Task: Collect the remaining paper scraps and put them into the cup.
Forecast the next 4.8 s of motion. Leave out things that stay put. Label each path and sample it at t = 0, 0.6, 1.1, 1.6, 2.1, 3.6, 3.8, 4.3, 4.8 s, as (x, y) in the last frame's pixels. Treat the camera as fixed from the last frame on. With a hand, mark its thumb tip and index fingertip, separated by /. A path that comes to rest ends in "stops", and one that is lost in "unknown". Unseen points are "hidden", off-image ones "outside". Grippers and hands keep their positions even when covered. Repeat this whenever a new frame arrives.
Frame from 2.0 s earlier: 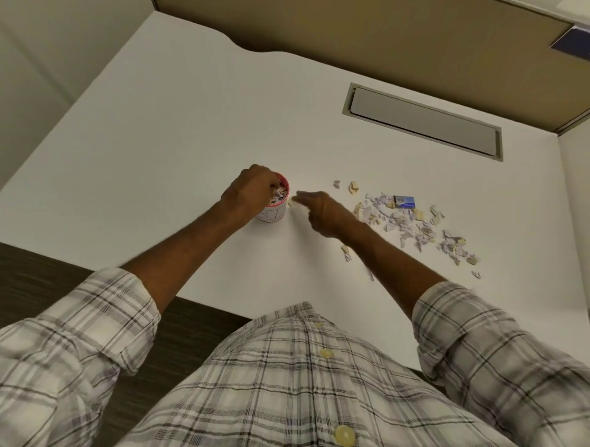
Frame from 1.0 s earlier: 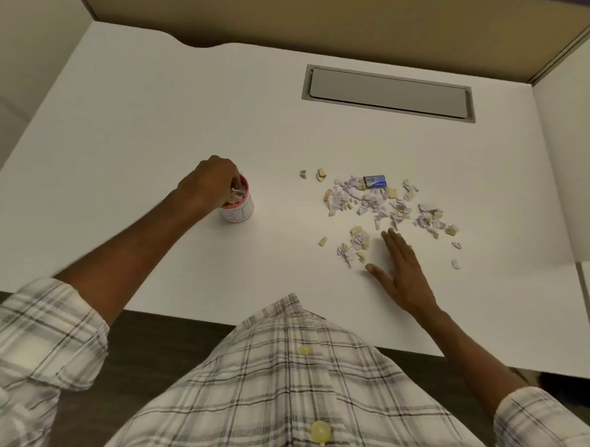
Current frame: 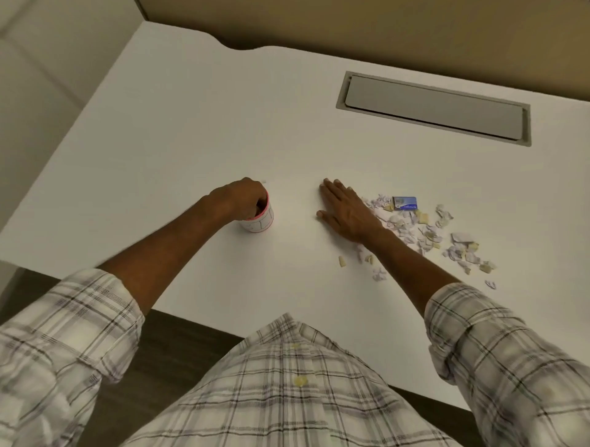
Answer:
bunch of paper scraps: hidden hidden hidden hidden (341, 262) (334, 258) (322, 258) (325, 258) (334, 269)
bunch of paper scraps: hidden hidden hidden hidden (391, 263) (365, 278) (400, 275) (385, 284) (393, 293)
left hand: (251, 205)/(258, 202) (252, 212)/(253, 208) (250, 212)/(254, 203) (256, 195)/(262, 196) (344, 289)/(340, 234) (344, 263)/(345, 260) (326, 259)/(328, 251) (329, 264)/(324, 242) (331, 265)/(349, 240)
right hand: (321, 211)/(325, 186) (286, 194)/(266, 180) (381, 268)/(378, 255) (335, 254)/(344, 226) (383, 285)/(411, 247) (354, 290)/(355, 286) (391, 284)/(393, 273) (383, 294)/(379, 281) (395, 310)/(388, 283)

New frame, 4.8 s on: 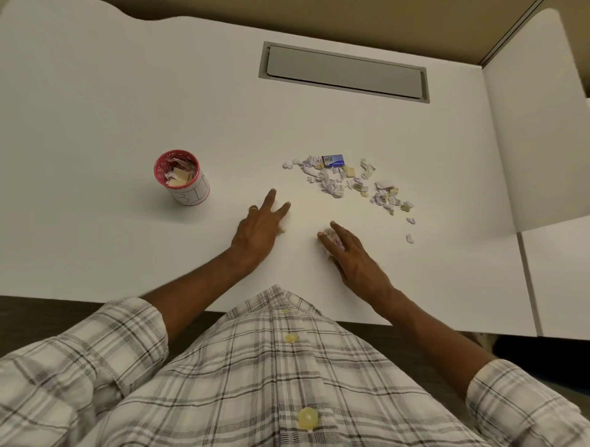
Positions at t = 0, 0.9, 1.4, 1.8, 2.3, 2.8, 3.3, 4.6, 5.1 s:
bunch of paper scraps: (276, 228) (263, 219) (176, 153) (181, 164) (181, 171) hidden hidden hidden hidden
bunch of paper scraps: (331, 240) (319, 231) (323, 233) (327, 236) (295, 209) (176, 159) (173, 164) hidden hidden
left hand: (272, 224)/(285, 198) (260, 218)/(267, 214) (176, 161)/(178, 141) (166, 166)/(183, 139) (172, 166)/(186, 162) (151, 166)/(153, 145) (160, 162)/(160, 138) (175, 182)/(188, 174) (177, 175)/(188, 172)
right hand: (335, 254)/(326, 231) (323, 233)/(319, 215) (325, 236)/(321, 231) (327, 239)/(325, 232) (285, 208)/(293, 203) (174, 159)/(177, 155) (182, 151)/(176, 145) (378, 202)/(388, 184) (347, 198)/(363, 169)

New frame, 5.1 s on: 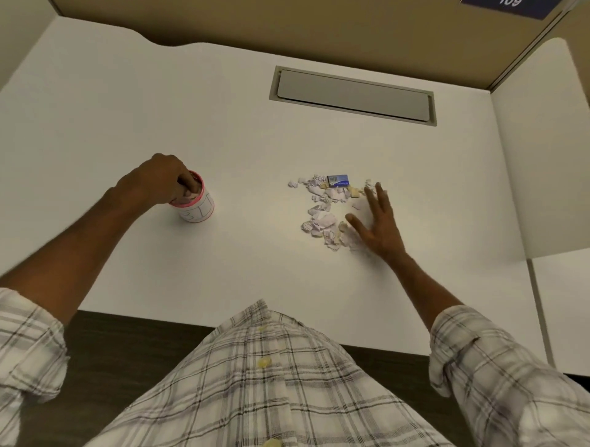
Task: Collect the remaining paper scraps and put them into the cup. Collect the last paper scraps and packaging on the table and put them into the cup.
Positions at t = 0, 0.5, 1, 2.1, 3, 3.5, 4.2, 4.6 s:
bunch of paper scraps: (321, 224) (321, 224) (310, 244) (300, 249) (288, 246) (293, 249) (279, 245) (192, 198)
bunch of paper scraps: hidden (328, 238) (325, 237) (351, 256) (348, 262) (343, 262) (341, 247) (329, 239)
left hand: (184, 192)/(195, 189) (275, 224)/(284, 203) (303, 247)/(304, 236) (312, 251)/(300, 217) (279, 256)/(287, 220) (282, 262)/(285, 248) (271, 230)/(279, 225) (203, 178)/(217, 169)
right hand: (350, 218)/(368, 191) (327, 259)/(329, 239) (328, 250)/(327, 243) (343, 262)/(353, 238) (365, 285)/(347, 259) (361, 266)/(345, 260) (354, 245)/(344, 241) (332, 241)/(328, 235)

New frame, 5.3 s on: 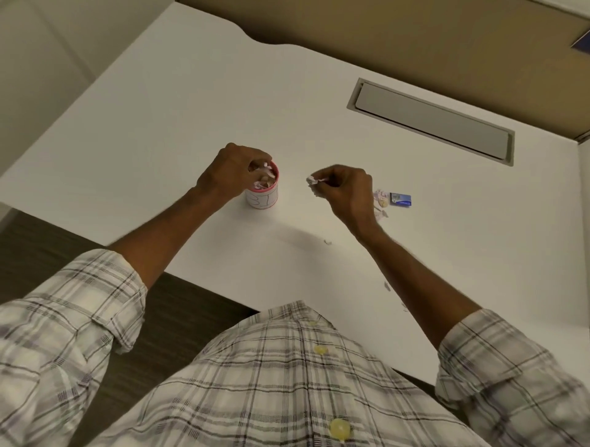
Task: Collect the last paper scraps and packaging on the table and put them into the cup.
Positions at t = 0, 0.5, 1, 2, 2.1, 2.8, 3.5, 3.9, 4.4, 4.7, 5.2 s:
small blue box: (400, 199) (400, 199) (400, 199) (400, 199) (400, 199) (400, 199) (400, 199) (400, 199) (387, 204) (386, 225) (385, 225)
bunch of paper scraps: (313, 182) (258, 164) (259, 172) hidden hidden hidden hidden hidden hidden hidden hidden
bunch of paper scraps: hidden hidden hidden hidden hidden hidden hidden hidden hidden (353, 228) (362, 241)
left hand: (264, 173)/(267, 158) (237, 159)/(241, 130) (245, 165)/(244, 136) (258, 180)/(259, 181) (260, 175)/(262, 174) (257, 180)/(264, 177) (267, 170)/(274, 171) (262, 180)/(266, 175) (281, 150)/(287, 148) (332, 215)/(339, 207) (360, 271)/(360, 228)
right hand: (317, 186)/(315, 181) (269, 166)/(264, 162) (267, 166)/(265, 163) (356, 279)/(352, 259) (377, 280)/(383, 258) (349, 230)/(362, 207) (372, 235)/(377, 217) (363, 216)/(374, 195) (348, 224)/(356, 202) (360, 262)/(368, 236) (377, 246)/(378, 248)

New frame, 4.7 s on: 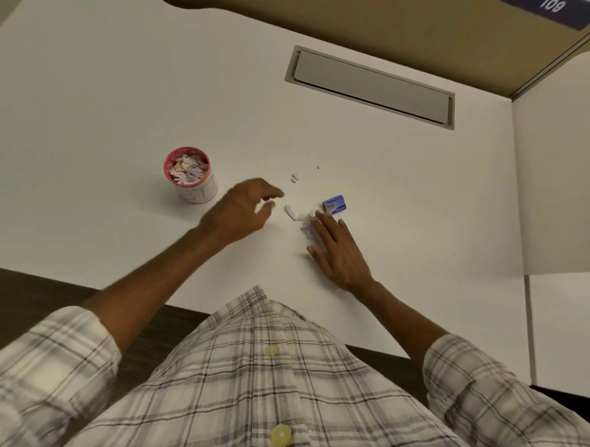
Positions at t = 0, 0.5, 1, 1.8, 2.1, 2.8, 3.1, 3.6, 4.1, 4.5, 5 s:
bunch of paper scraps: (297, 215) (310, 226) (308, 238) (313, 231) (306, 225) (297, 233) (297, 237) (277, 212) (180, 160) (171, 165) hidden
bunch of paper scraps: hidden hidden (343, 254) (355, 256) (351, 253) (350, 263) (345, 260) (328, 236) (226, 163) (193, 156) (190, 168)
left hand: (272, 204)/(280, 193) (311, 256)/(308, 212) (303, 241)/(307, 231) (329, 243)/(318, 217) (294, 223)/(305, 221) (307, 243)/(302, 210) (303, 242)/(291, 244) (276, 208)/(280, 202) (186, 159)/(185, 139) (157, 148)/(156, 117) (177, 156)/(178, 140)
right hand: (311, 246)/(317, 218) (327, 228)/(329, 229) (336, 305)/(369, 257) (350, 269)/(366, 241) (343, 256)/(360, 230) (367, 281)/(347, 257) (358, 275)/(347, 257) (328, 233)/(328, 229) (224, 157)/(228, 153) (197, 144)/(192, 143) (217, 147)/(211, 141)

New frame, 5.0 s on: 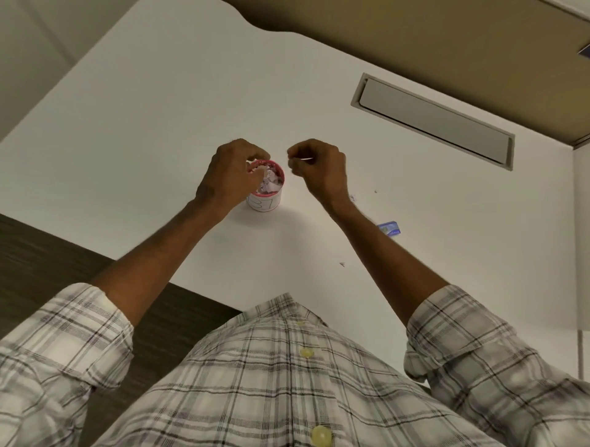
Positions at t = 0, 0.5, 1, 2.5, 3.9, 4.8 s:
small blue box: (389, 229) (383, 233) hidden (354, 261) (387, 260) (393, 260)
pinch of tiny paper scraps: (352, 199) (352, 199) (352, 199) (341, 245) (351, 251) (351, 257)
left hand: (262, 169)/(264, 154) (274, 181)/(272, 176) (270, 180)/(274, 175) (343, 250)/(345, 242) (352, 250)/(346, 254) (355, 263)/(353, 264)
right hand: (298, 164)/(293, 158) (367, 251)/(381, 235) (349, 260)/(350, 251) (367, 268)/(358, 248) (390, 271)/(388, 266) (395, 266)/(395, 265)

